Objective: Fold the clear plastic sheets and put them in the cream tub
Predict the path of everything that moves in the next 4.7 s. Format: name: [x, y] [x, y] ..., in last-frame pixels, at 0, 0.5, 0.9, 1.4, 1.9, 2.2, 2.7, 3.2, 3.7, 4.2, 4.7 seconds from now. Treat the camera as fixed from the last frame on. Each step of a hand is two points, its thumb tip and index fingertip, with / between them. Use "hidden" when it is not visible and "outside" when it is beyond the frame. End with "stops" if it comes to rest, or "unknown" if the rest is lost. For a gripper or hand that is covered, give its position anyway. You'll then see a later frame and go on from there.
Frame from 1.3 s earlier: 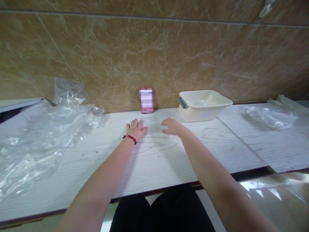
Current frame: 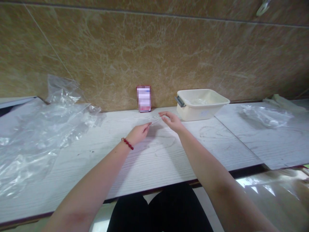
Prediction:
clear plastic sheet: [154, 121] [149, 129] [146, 134] [145, 130] [147, 132] [149, 132] [146, 129] [145, 127] [146, 125] [148, 127] [150, 128]
left hand: [150, 128]/[153, 124] [137, 125]/[143, 123] [140, 131]/[143, 125] [137, 128]/[140, 124] [131, 121]/[138, 124] [141, 131]/[141, 123] [139, 127]/[139, 125] [137, 127]/[137, 122] [140, 131]/[140, 123] [141, 132]/[142, 125] [142, 132]/[144, 124]
right hand: [163, 117]/[159, 115] [162, 115]/[150, 126] [152, 130]/[151, 131] [154, 127]/[151, 125] [157, 124]/[155, 124] [158, 126]/[157, 126] [152, 127]/[153, 121] [153, 130]/[156, 125] [155, 124]/[157, 120] [158, 119]/[157, 119] [161, 115]/[161, 116]

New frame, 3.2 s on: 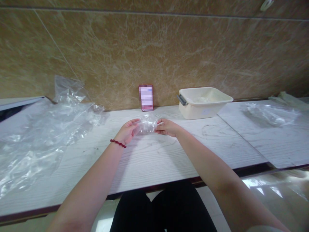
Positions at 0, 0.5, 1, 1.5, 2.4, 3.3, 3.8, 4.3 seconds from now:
clear plastic sheet: [147, 125] [148, 123] [150, 125] [152, 126] [155, 125] [156, 139] [149, 126] [151, 128]
left hand: [140, 125]/[139, 120] [142, 129]/[142, 121] [143, 129]/[145, 123] [145, 130]/[146, 122] [153, 133]/[149, 120] [155, 141]/[160, 135] [152, 132]/[151, 124] [152, 134]/[151, 121]
right hand: [155, 128]/[158, 123] [157, 122]/[159, 118] [160, 117]/[159, 117] [163, 113]/[163, 114] [164, 114]/[163, 117] [155, 120]/[158, 127] [155, 125]/[157, 126] [156, 121]/[156, 124]

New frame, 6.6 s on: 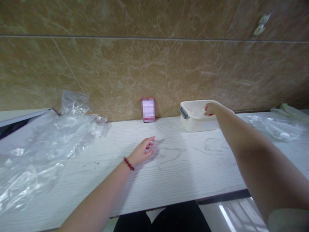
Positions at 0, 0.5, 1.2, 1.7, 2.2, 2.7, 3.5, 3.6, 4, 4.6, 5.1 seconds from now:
left hand: [153, 149]/[155, 138] [154, 150]/[156, 140] [151, 150]/[156, 143] [148, 149]/[151, 149] [118, 135]/[118, 131] [105, 136]/[105, 133] [110, 140]/[108, 137] [110, 140]/[109, 137] [110, 140]/[109, 137] [108, 140]/[108, 137] [80, 133]/[77, 127]

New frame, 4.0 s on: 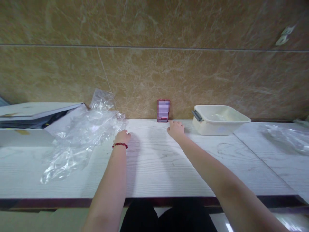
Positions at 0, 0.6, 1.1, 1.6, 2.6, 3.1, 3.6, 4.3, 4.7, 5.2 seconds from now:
clear plastic sheet: hidden hidden [99, 127] [92, 127] [146, 138] [170, 145] [165, 137] [157, 136] [162, 139] [169, 136]
left hand: [129, 134]/[127, 132] [128, 133]/[127, 132] [107, 125]/[105, 119] [100, 131]/[100, 132] [154, 122]/[150, 128] [173, 148]/[168, 135] [150, 129]/[148, 128] [162, 119]/[159, 120] [169, 121]/[166, 123] [160, 134]/[159, 134]
right hand: [170, 128]/[169, 121] [173, 136]/[171, 137] [172, 136]/[171, 136] [171, 136]/[170, 136] [162, 144]/[166, 128] [174, 131]/[171, 133] [184, 123]/[179, 128] [165, 143]/[171, 126] [176, 132]/[173, 127] [185, 123]/[178, 124]

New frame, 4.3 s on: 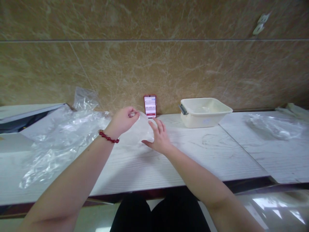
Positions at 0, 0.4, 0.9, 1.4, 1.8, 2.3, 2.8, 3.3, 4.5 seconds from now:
clear plastic sheet: [137, 131] [143, 135] [153, 131] [149, 112] [153, 127] [152, 141] [151, 141] [152, 140] [146, 140]
left hand: [140, 114]/[139, 116] [147, 116]/[146, 118] [142, 130]/[142, 130] [137, 104]/[134, 102] [141, 129]/[141, 129] [139, 153]/[144, 147] [139, 137]/[136, 136] [141, 134]/[136, 133] [126, 126]/[122, 124]
right hand: [147, 138]/[151, 121] [158, 127]/[156, 122] [168, 117]/[162, 119] [166, 105]/[164, 105] [165, 119]/[164, 117] [170, 137]/[165, 134] [169, 140]/[166, 138] [165, 132]/[164, 131] [144, 151]/[143, 141]

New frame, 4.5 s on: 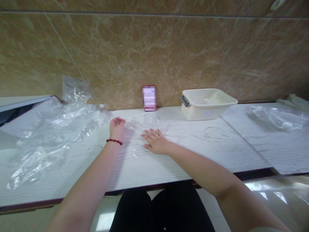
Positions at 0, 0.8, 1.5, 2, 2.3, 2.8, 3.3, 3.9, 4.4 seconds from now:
clear plastic sheet: [146, 134] [146, 132] [148, 131] [150, 130] [151, 130] [145, 132] stops
left hand: [124, 120]/[119, 118] [139, 125]/[139, 119] [161, 125]/[165, 121] [169, 125]/[173, 121] [165, 115]/[167, 111] [128, 126]/[123, 123] [127, 123]/[125, 122] [127, 121]/[126, 121] [134, 127]/[125, 116]

